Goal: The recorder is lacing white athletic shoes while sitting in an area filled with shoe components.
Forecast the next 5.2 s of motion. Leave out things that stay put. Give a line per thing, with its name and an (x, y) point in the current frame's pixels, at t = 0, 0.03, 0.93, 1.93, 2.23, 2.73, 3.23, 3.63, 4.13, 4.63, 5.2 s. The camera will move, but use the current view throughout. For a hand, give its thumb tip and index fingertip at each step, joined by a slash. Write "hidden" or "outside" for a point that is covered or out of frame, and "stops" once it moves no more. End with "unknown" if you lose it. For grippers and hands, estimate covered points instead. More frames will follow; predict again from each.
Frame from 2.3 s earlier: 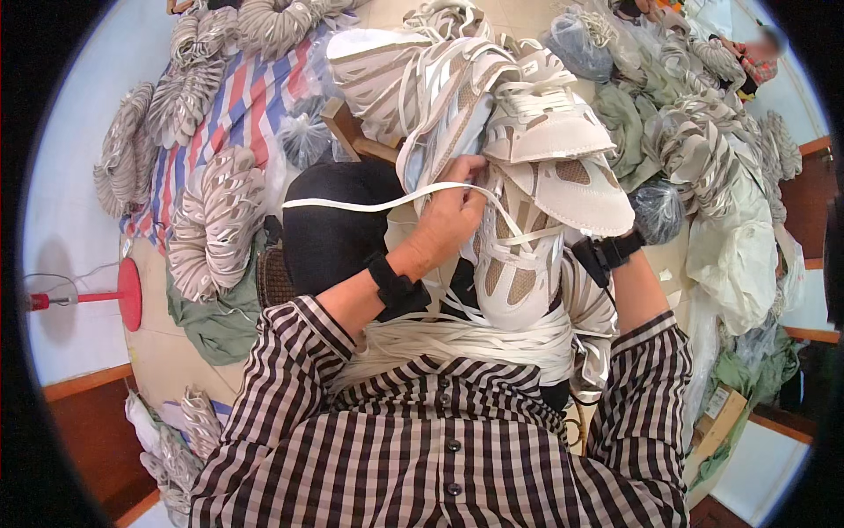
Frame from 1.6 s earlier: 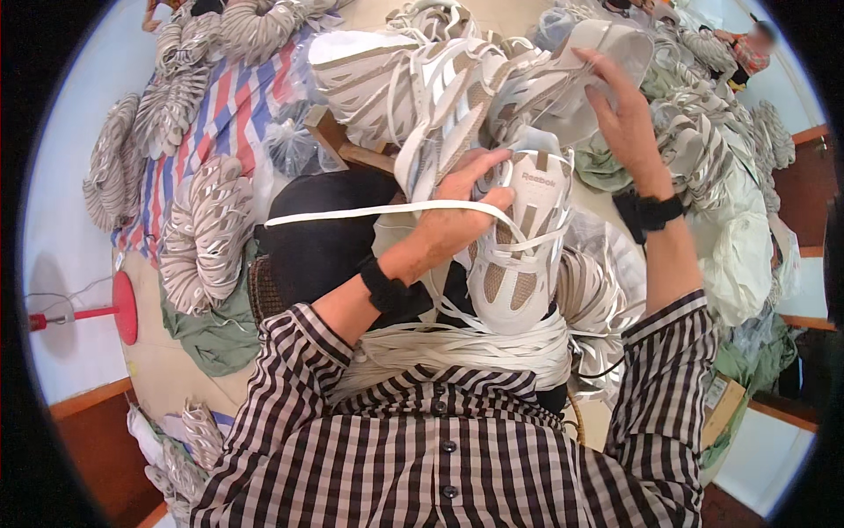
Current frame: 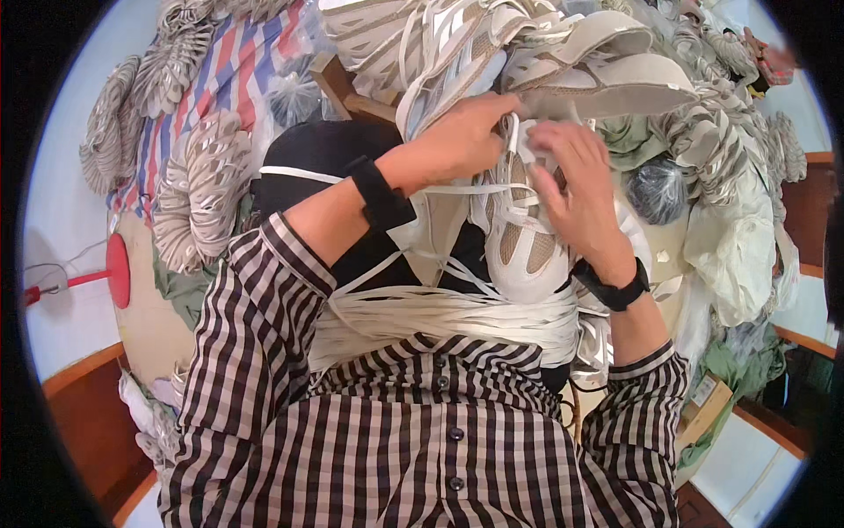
white and tan Reebok shoe upper: (530, 222) (530, 220) (532, 206) (533, 199) stops
flat white shoelace: (508, 189) (508, 189) (520, 190) (519, 193) (525, 197) (522, 195) (523, 196) (514, 187) (517, 197) (531, 205) (527, 204)
left hand: (496, 135)/(519, 111) (497, 135)/(519, 111) (413, 157)/(432, 143) (155, 164)/(156, 160) (140, 210)/(138, 218) (131, 236)/(130, 245) (122, 248)/(126, 251) (128, 278)/(130, 278) (186, 216)/(189, 204) (502, 191)/(504, 182) (485, 185)/(485, 182)
right hand: (541, 173)/(538, 143) (538, 169)/(533, 140) (564, 203)/(569, 190) (719, 262)/(717, 250) (743, 317)/(746, 308) (735, 383)/(738, 378) (732, 344)/(736, 336) (608, 219)/(608, 215) (578, 205)/(583, 201) (581, 217)/(574, 204) (585, 213)/(577, 202)

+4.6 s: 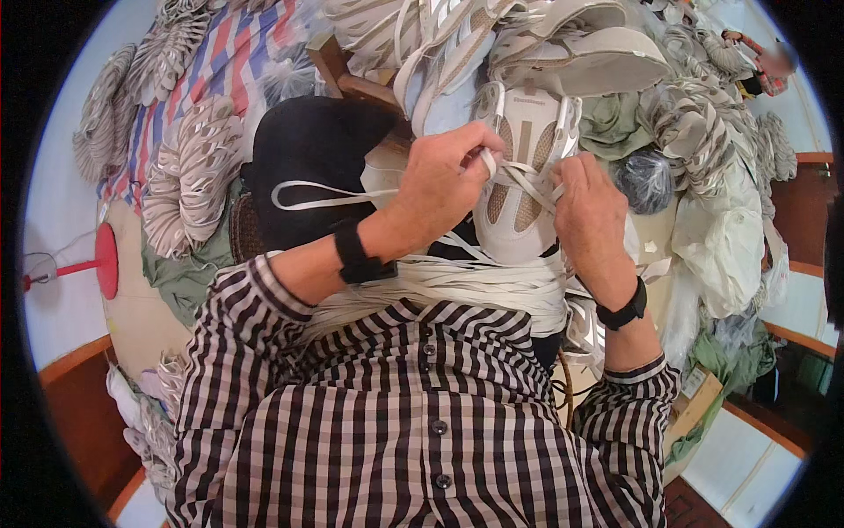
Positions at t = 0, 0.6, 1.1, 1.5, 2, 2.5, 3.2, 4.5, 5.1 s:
white and tan Reebok shoe upper: (524, 172) (524, 172) (522, 173) (521, 172) (517, 176) (518, 178) (525, 176) (540, 221) (540, 221)
left hand: (491, 160)/(493, 151) (474, 158)/(474, 155) (483, 155)/(486, 147) (472, 154)/(489, 141) (485, 149)/(511, 138) (472, 156)/(493, 143) (498, 160)/(497, 155) (518, 239)/(525, 223) (594, 349)/(602, 342)
right hand: (569, 189)/(562, 174) (573, 185)/(565, 173) (573, 183)/(567, 171) (574, 184)/(568, 171) (559, 158)/(554, 146) (567, 190)/(559, 166) (572, 188)/(572, 175) (560, 133)/(560, 143) (131, 291)/(131, 279)

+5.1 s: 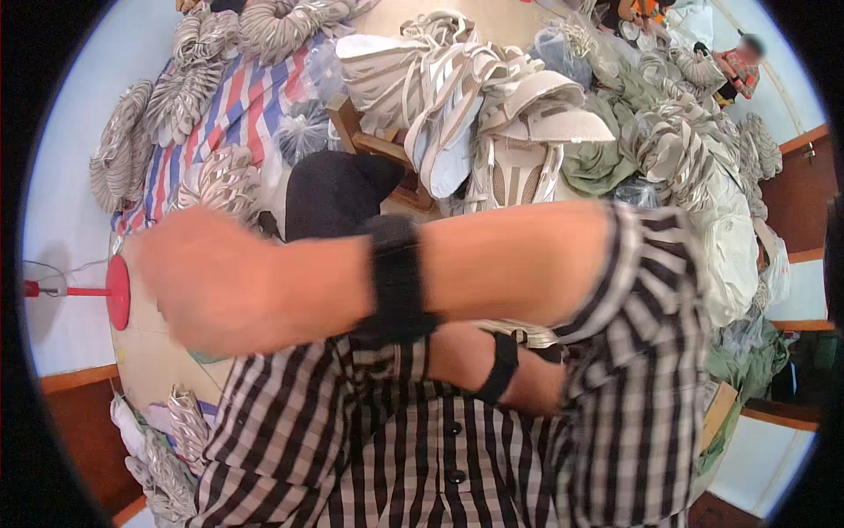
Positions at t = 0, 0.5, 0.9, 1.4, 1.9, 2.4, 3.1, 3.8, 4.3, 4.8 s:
white and tan Reebok shoe upper: (514, 178) (514, 178) (514, 178) (516, 207) stops
flat white shoelace: (514, 209) (512, 218) (541, 230) (539, 207) (536, 207) (511, 205) (499, 195) (503, 194) (511, 188) (518, 187)
left hand: (583, 340)/(590, 335) (676, 490)/(693, 480) (580, 168)/(593, 154) (502, 199)/(501, 188) (490, 181)/(489, 176) (337, 168)/(337, 164) (227, 128)/(226, 123) (483, 219)/(479, 203) (478, 188)/(473, 178) (495, 199)/(496, 195)
right hand: (186, 290)/(186, 281) (566, 197)/(566, 194) (551, 241)/(556, 237) (639, 188)/(631, 186) (651, 196)/(632, 195) (582, 199)/(580, 220) (542, 210)/(534, 203) (536, 175)/(531, 175) (557, 168)/(546, 183) (562, 176)/(552, 192)

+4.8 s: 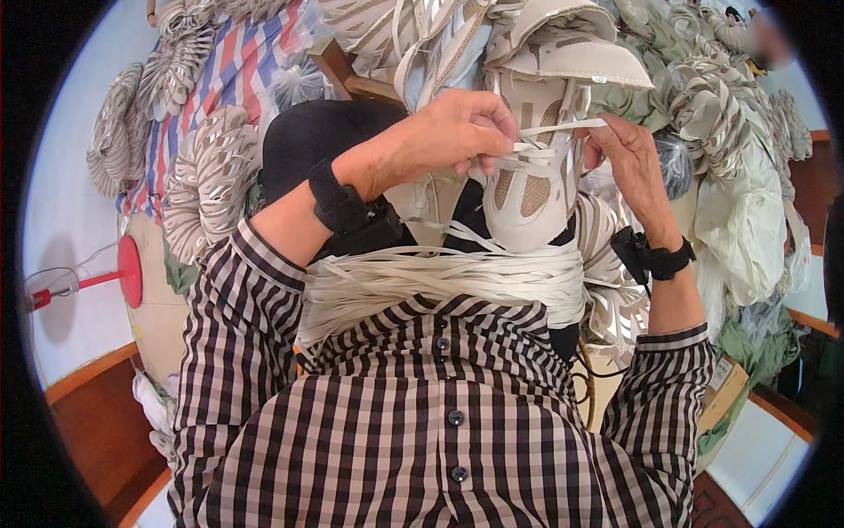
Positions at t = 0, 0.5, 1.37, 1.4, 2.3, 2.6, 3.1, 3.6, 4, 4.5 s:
white and tan Reebok shoe upper: (531, 161) (530, 160) (532, 158) (531, 158) (531, 164) (539, 161) (528, 160) (514, 187) (523, 223) (491, 211)
bundle of white and tan shoe uppers: (483, 37) (483, 37) (483, 37) (483, 37) (483, 37) (495, 23) (476, 22) (469, 5) (450, 21) outside
left hand: (509, 149)/(510, 143) (499, 150)/(494, 144) (496, 151)/(496, 139) (496, 150)/(497, 139) (500, 97)/(487, 91) (514, 76)/(504, 76) (507, 78)/(507, 67) (456, 69)/(495, 37) (497, 141)/(542, 98) (478, 130)/(500, 104)
right hand: (594, 124)/(581, 143) (622, 134)/(609, 149) (784, 210)/(771, 201) (787, 208)/(773, 198) (620, 164)/(617, 143) (585, 75)/(583, 60) (550, 67)/(546, 49) (519, 74)/(505, 58) (551, 116)/(541, 102) (484, 74)/(463, 46)

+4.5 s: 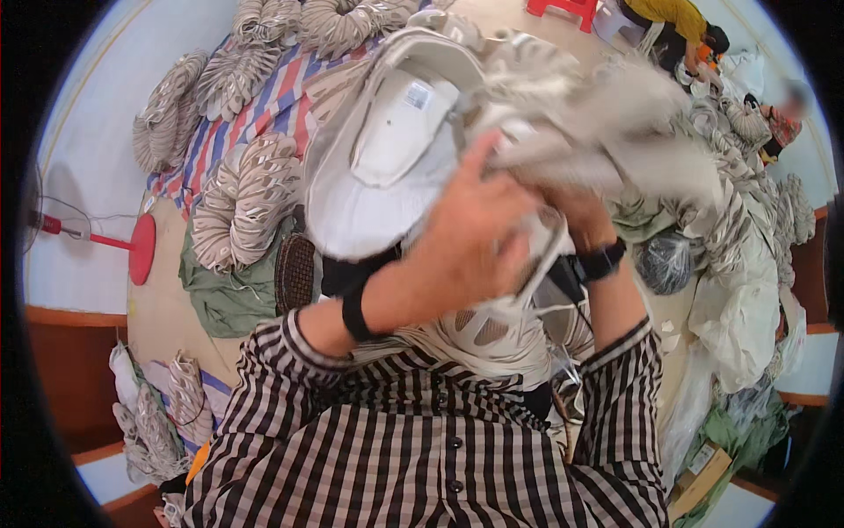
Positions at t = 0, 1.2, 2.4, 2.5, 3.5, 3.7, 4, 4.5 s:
white and tan Reebok shoe upper: (508, 290) (501, 264) (510, 252) stops
bundle of white and tan shoe uppers: (491, 119) (472, 128) (476, 101) (475, 101) stops
flat white shoelace: hidden (502, 282) (507, 268) (507, 268) (513, 267) (514, 266) (515, 264) (521, 261)
left hand: (512, 228)/(532, 212) (442, 283)/(453, 261) (485, 213)/(487, 169) (483, 212)/(486, 168) (475, 266)/(479, 245) (478, 265)/(480, 253) (481, 264)/(481, 251) (482, 252)/(483, 242)
right hand: (522, 179)/(509, 150) (539, 304)/(545, 291) (554, 172)/(541, 171) (553, 170)/(539, 169) (578, 182)/(563, 164) (579, 236)/(587, 215) (539, 290)/(550, 279) (565, 272)/(572, 256)

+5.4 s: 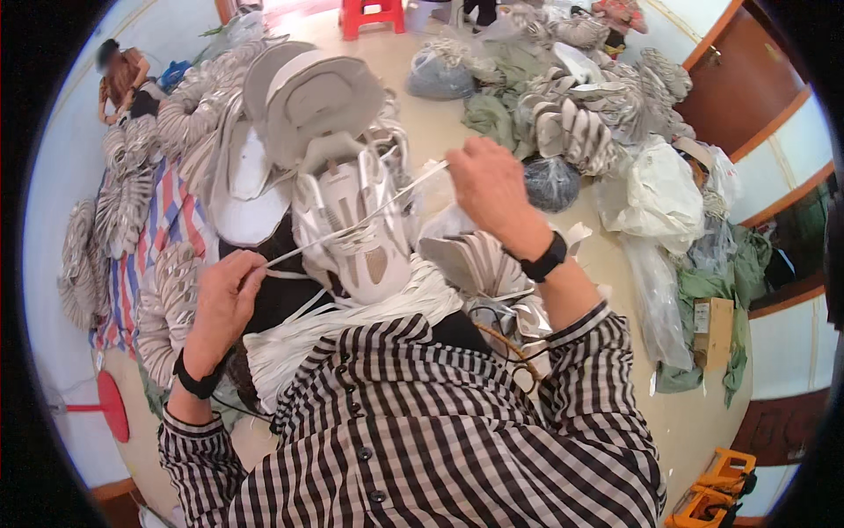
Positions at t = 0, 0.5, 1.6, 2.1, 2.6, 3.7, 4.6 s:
left hand: (259, 270)/(259, 267) (174, 285)/(173, 276) (173, 297)/(169, 286) (133, 338)/(132, 335) (136, 387)/(138, 389) (200, 315)/(206, 310) (305, 263)/(310, 254)
right hand: (461, 170)/(460, 168) (513, 144)/(512, 141) (649, 106)/(638, 102) (674, 177)/(667, 168) (692, 227)/(688, 217) (400, 201)/(400, 197) (400, 197)/(405, 198)

